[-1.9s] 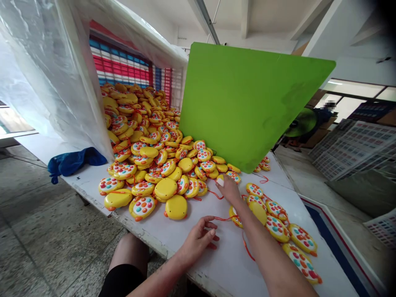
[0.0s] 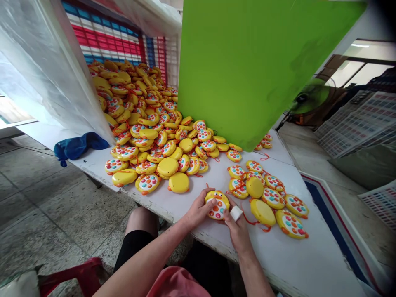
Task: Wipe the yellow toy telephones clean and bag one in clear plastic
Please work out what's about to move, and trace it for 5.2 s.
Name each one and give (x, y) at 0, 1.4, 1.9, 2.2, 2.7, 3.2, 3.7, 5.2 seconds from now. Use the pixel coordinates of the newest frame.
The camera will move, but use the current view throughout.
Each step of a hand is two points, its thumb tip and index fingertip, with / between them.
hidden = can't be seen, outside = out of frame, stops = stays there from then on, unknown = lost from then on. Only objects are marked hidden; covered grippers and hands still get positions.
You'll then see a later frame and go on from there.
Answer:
white sponge block: (236, 213) (264, 177) (237, 144) (236, 150) (236, 164) (228, 205) (208, 212) (265, 195)
yellow toy telephone: (217, 205) (254, 182) (259, 181) (261, 180) (265, 179) stops
yellow toy telephone: (235, 147) (235, 147) (235, 147) (231, 150) (221, 158) (208, 195) (207, 196) (256, 184)
left hand: (217, 200)/(216, 190) (202, 187)/(208, 189) (210, 192)/(210, 193) (210, 192)/(211, 194) (205, 188)/(208, 187) (210, 197)/(206, 183) (204, 189)/(207, 182) (194, 189)/(192, 179)
right hand: (224, 209)/(226, 195) (260, 179)/(259, 168) (232, 148)/(237, 143) unknown

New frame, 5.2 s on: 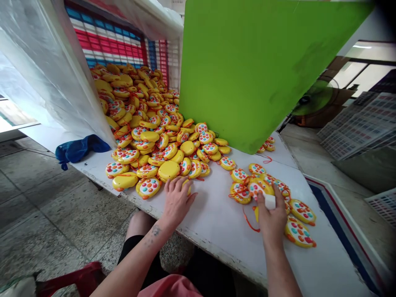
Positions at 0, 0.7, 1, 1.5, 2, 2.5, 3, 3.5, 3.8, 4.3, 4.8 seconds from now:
white sponge block: (270, 201) (233, 210) (233, 211) (228, 211) (226, 213) (263, 195) (221, 163) (229, 174) (222, 217) (229, 213) (222, 215)
yellow toy telephone: (260, 190) (270, 203) stops
yellow toy telephone: (181, 185) (214, 205) (209, 207) (211, 208) (207, 208) (257, 187) (293, 198) stops
yellow toy telephone: (227, 163) (227, 163) (227, 163) (227, 163) (227, 163) (227, 163) (226, 162) (219, 172) (208, 202) (210, 205) (208, 207)
left hand: (196, 195)/(194, 184) (209, 201)/(209, 193) (206, 199)/(204, 189) (218, 224)/(210, 191) (208, 201)/(207, 192) (208, 201)/(207, 192) (211, 204)/(211, 199) (205, 198)/(208, 193) (200, 194)/(204, 188) (208, 204)/(207, 189) (209, 204)/(208, 193)
right hand: (257, 195)/(272, 186) (222, 207)/(224, 194) (220, 207)/(219, 194) (218, 209)/(217, 196) (215, 213)/(216, 194) (258, 193)/(264, 178) (220, 166)/(221, 156) (226, 178)/(223, 164) (213, 215)/(212, 198) (218, 209)/(224, 195) (214, 212)/(217, 196)

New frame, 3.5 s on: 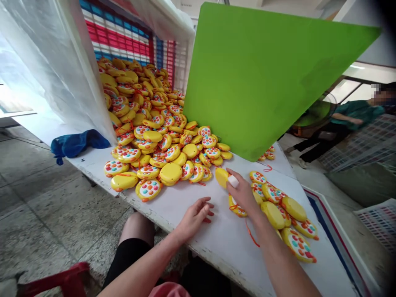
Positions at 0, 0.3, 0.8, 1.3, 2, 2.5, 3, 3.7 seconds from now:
white sponge block: (233, 181) (225, 226) (231, 221) (225, 224) (224, 168) (224, 149) (226, 161) (225, 181)
yellow toy telephone: (223, 178) (212, 208) (213, 212) (211, 214) hidden hidden hidden hidden
yellow toy telephone: hidden hidden (227, 155) (227, 155) (227, 155) (225, 154) (223, 152) (228, 167)
left hand: (208, 204)/(210, 198) (203, 200)/(206, 193) (211, 211)/(210, 195) (212, 211)/(211, 199) (213, 211)/(212, 203) (212, 213)/(213, 211) (214, 209)/(213, 205) (217, 221)/(219, 211)
right hand: (229, 184)/(226, 170) (216, 223)/(215, 205) (220, 217)/(226, 201) (217, 220)/(219, 202) (234, 168)/(236, 156) (220, 144)/(221, 143) (222, 152)/(223, 151) (232, 167)/(227, 168)

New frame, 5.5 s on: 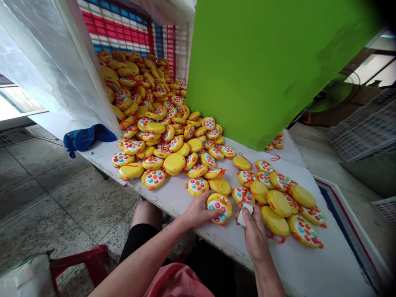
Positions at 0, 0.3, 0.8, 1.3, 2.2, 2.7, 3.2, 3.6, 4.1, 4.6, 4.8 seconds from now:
white sponge block: (245, 214) (226, 201) (229, 204) (232, 206) (247, 206) (258, 192) (244, 212) (235, 214) (233, 213) (271, 198) (250, 195)
yellow toy telephone: (219, 208) (217, 209) (216, 211) (216, 211) (230, 215) (266, 170) stops
yellow toy telephone: (220, 186) (220, 186) (220, 186) (220, 186) (220, 186) (220, 187) (218, 200) (219, 203) (217, 207) (262, 180) (228, 169)
left hand: (225, 214)/(220, 196) (225, 214)/(221, 196) (223, 214)/(220, 196) (225, 214)/(220, 195) (222, 195)/(228, 187) (225, 193)/(229, 184) (220, 204)/(213, 186) (219, 218)/(214, 188) (218, 213)/(216, 191) (219, 213)/(219, 201) (219, 213)/(219, 205)
right hand: (244, 208)/(240, 203) (227, 202)/(223, 192) (222, 198)/(218, 191) (234, 195)/(227, 190) (235, 201)/(241, 195) (249, 187)/(253, 189) (232, 204)/(233, 195) (224, 209)/(231, 194) (224, 209)/(224, 199) (258, 190)/(269, 182) (240, 188)/(244, 180)

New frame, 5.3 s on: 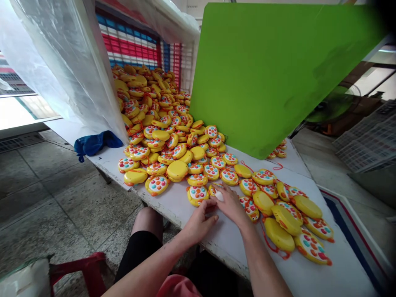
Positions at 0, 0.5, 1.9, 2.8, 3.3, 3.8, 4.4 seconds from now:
white sponge block: (219, 196) (239, 219) (219, 213) (248, 213) (240, 230) (239, 227) (237, 228)
yellow toy telephone: (217, 192) (219, 216) (215, 217) (278, 197) stops
yellow toy telephone: (197, 195) (197, 195) (197, 195) (201, 196) (222, 217) (221, 219) (220, 220)
yellow toy telephone: (197, 180) (197, 180) (197, 180) (202, 178) (198, 195) stops
left hand: (219, 218)/(218, 206) (213, 207)/(215, 202) (219, 230)/(220, 208) (200, 183)/(203, 176) (223, 215)/(216, 200) (226, 239)/(218, 199) (218, 215)/(218, 203)
right hand: (213, 196)/(212, 184) (229, 213)/(232, 201) (213, 207)/(217, 199) (239, 206)/(244, 193) (230, 220)/(235, 205) (230, 218)/(231, 206) (225, 223)/(226, 207)

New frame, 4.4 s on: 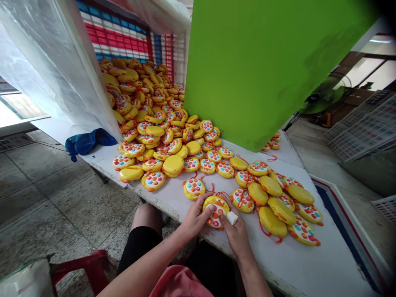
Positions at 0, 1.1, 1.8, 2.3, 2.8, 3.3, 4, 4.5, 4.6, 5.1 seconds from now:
white sponge block: (232, 218) (232, 210) (229, 210) (226, 212) (225, 212) (242, 203) (210, 181) (207, 191) (226, 191) (222, 202)
yellow toy telephone: (216, 211) (225, 186) stops
yellow toy telephone: (194, 188) (209, 203) (209, 204) (209, 206) (208, 206) (230, 190) (245, 174) stops
yellow toy telephone: (207, 166) (207, 166) (207, 166) (207, 166) (207, 166) (207, 166) (207, 166) (199, 197) (203, 195) (206, 198)
left hand: (214, 207)/(213, 195) (209, 203)/(205, 186) (205, 200)/(203, 194) (211, 223)/(209, 188) (207, 202)/(208, 187) (203, 196)/(205, 185) (202, 198)/(198, 183) (200, 192)/(202, 184) (197, 187)/(199, 182) (207, 207)/(203, 181)
right hand: (220, 214)/(222, 199) (219, 205)/(223, 191) (219, 205)/(219, 193) (215, 207)/(217, 194) (215, 208)/(217, 192) (232, 194)/(248, 183) (204, 183)/(202, 176) (198, 188)/(198, 182) (214, 185)/(216, 180) (213, 197)/(215, 187)

